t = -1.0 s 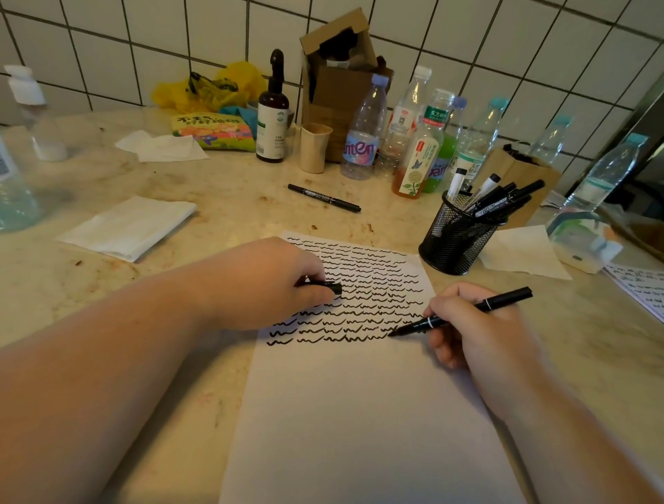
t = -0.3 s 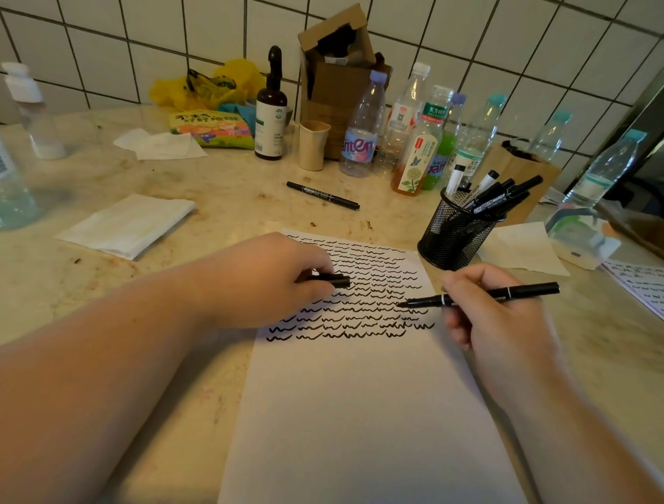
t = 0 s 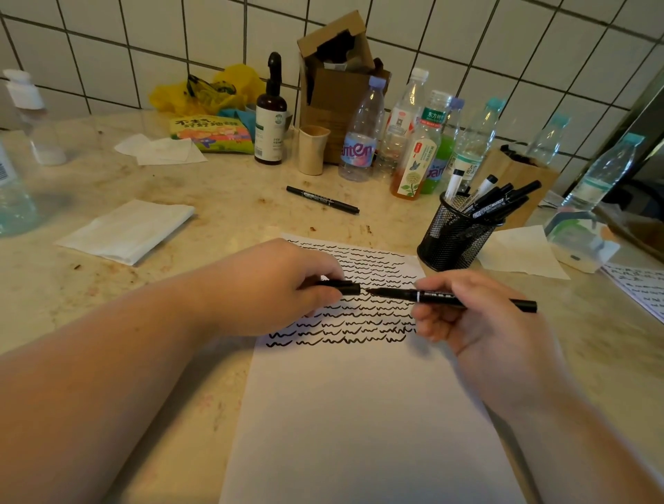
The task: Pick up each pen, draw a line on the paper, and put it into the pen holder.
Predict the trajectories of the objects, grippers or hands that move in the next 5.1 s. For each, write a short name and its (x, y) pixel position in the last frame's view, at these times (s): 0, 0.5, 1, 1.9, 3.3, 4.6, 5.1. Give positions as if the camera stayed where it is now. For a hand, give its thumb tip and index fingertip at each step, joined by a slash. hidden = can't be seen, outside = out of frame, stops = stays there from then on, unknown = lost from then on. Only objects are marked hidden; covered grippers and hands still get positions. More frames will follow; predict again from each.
black marker pen: (451, 299) (412, 300) (404, 295) (495, 197) hidden hidden hidden
black marker pen: (323, 201) (323, 201) (323, 201) (323, 201) (325, 205) (485, 309) (482, 309)
left hand: (342, 289)/(349, 293) (347, 295)/(357, 292) (351, 287)/(356, 296) (347, 267)/(351, 244) (342, 270)/(348, 265) (340, 287)/(335, 285) (332, 304)/(326, 295)
right hand: (451, 284)/(415, 288) (420, 304)/(402, 287) (427, 287)/(396, 284) (506, 181)/(496, 191) (343, 212)/(348, 215) (447, 296)/(442, 308) (446, 296)/(444, 317)

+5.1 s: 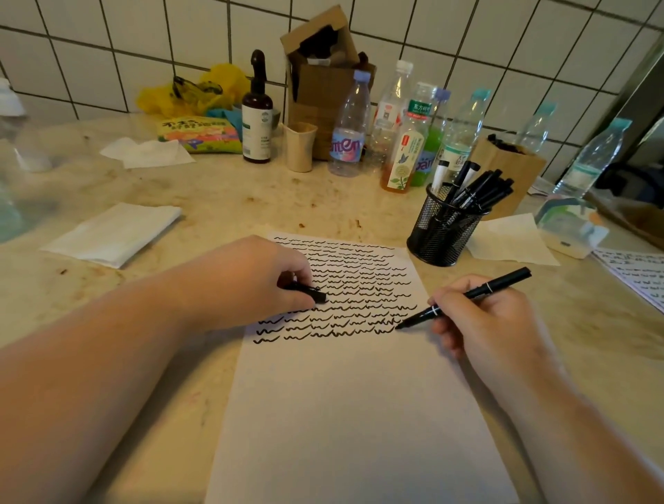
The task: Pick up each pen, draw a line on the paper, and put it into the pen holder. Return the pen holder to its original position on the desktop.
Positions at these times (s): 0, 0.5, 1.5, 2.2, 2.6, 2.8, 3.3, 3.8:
black marker pen: (465, 297) (473, 300) (411, 298) (440, 189) (486, 157) (478, 160) hidden hidden
black mesh pen holder: (443, 229) (443, 229) (443, 229) (443, 229) (443, 229) (443, 229) (442, 229) (370, 209)
white paper sheet with wavy lines: (342, 338) (342, 338) (342, 338) (342, 338) (342, 338) (342, 338) (342, 338) (315, 361)
left hand: (319, 299)/(314, 290) (320, 300)/(314, 294) (340, 289)/(348, 289) (341, 254)/(340, 203) (336, 267)/(336, 217) (333, 267)/(335, 220) (333, 266)/(335, 226) (324, 282)/(322, 268)
right hand: (432, 287)/(429, 308) (444, 292)/(437, 310) (421, 303)/(406, 290) (455, 199)/(450, 208) (484, 158)/(483, 170) (448, 166)/(455, 168) (424, 220)/(459, 198) (347, 191)/(385, 162)

